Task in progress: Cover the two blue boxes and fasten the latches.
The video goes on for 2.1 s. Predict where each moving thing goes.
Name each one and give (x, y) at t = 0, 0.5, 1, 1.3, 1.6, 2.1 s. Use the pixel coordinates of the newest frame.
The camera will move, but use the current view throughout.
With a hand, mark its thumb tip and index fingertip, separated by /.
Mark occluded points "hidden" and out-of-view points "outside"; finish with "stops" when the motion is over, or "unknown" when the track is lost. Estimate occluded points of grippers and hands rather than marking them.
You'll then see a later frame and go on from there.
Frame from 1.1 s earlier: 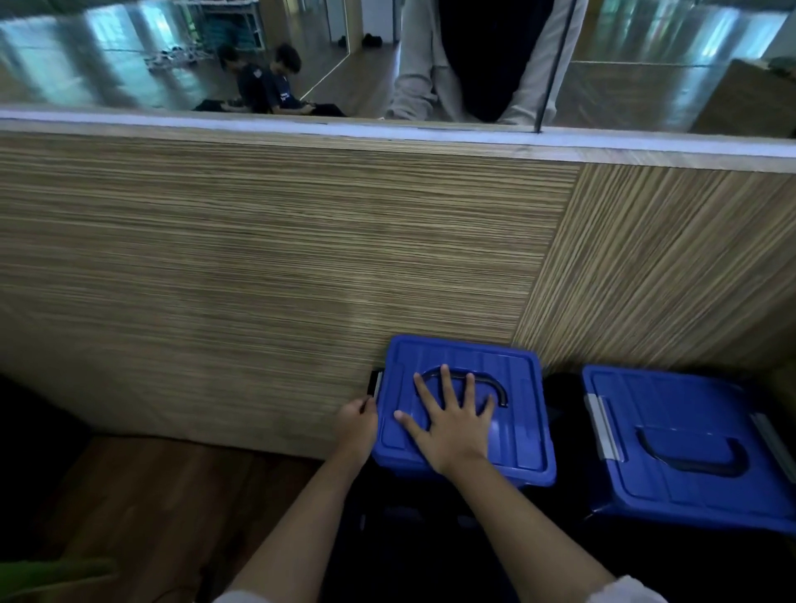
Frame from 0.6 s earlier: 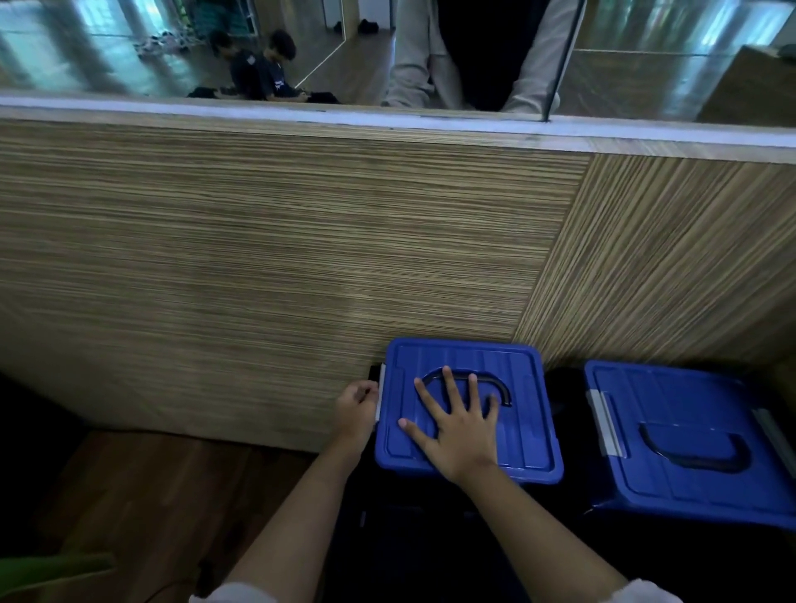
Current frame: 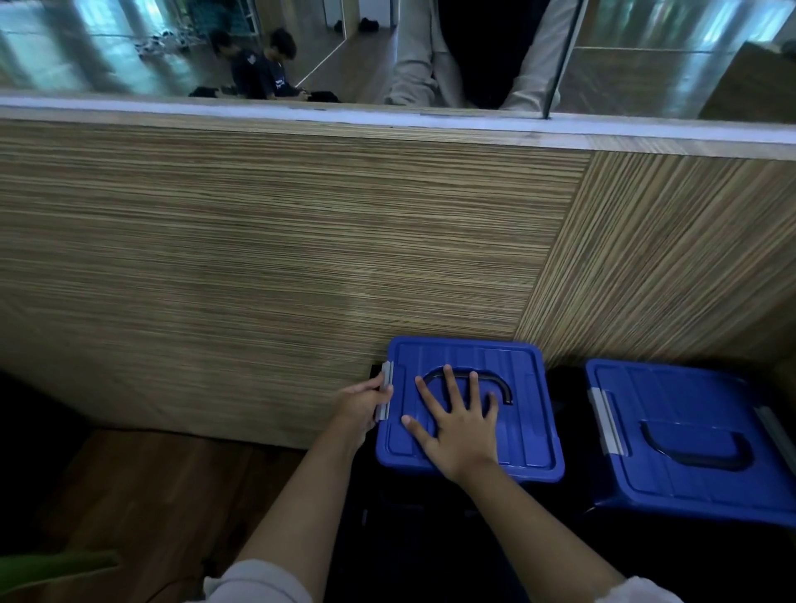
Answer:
left hand: (397, 391)/(389, 378) (428, 385)/(410, 366) (550, 408)/(552, 376) (539, 399)/(530, 365) (528, 395)/(517, 386) (500, 421)/(484, 387)
right hand: (406, 417)/(420, 373) (446, 401)/(448, 376) (541, 408)/(539, 406) (552, 405)/(544, 397) (546, 402)/(545, 397) (546, 409)/(540, 401)

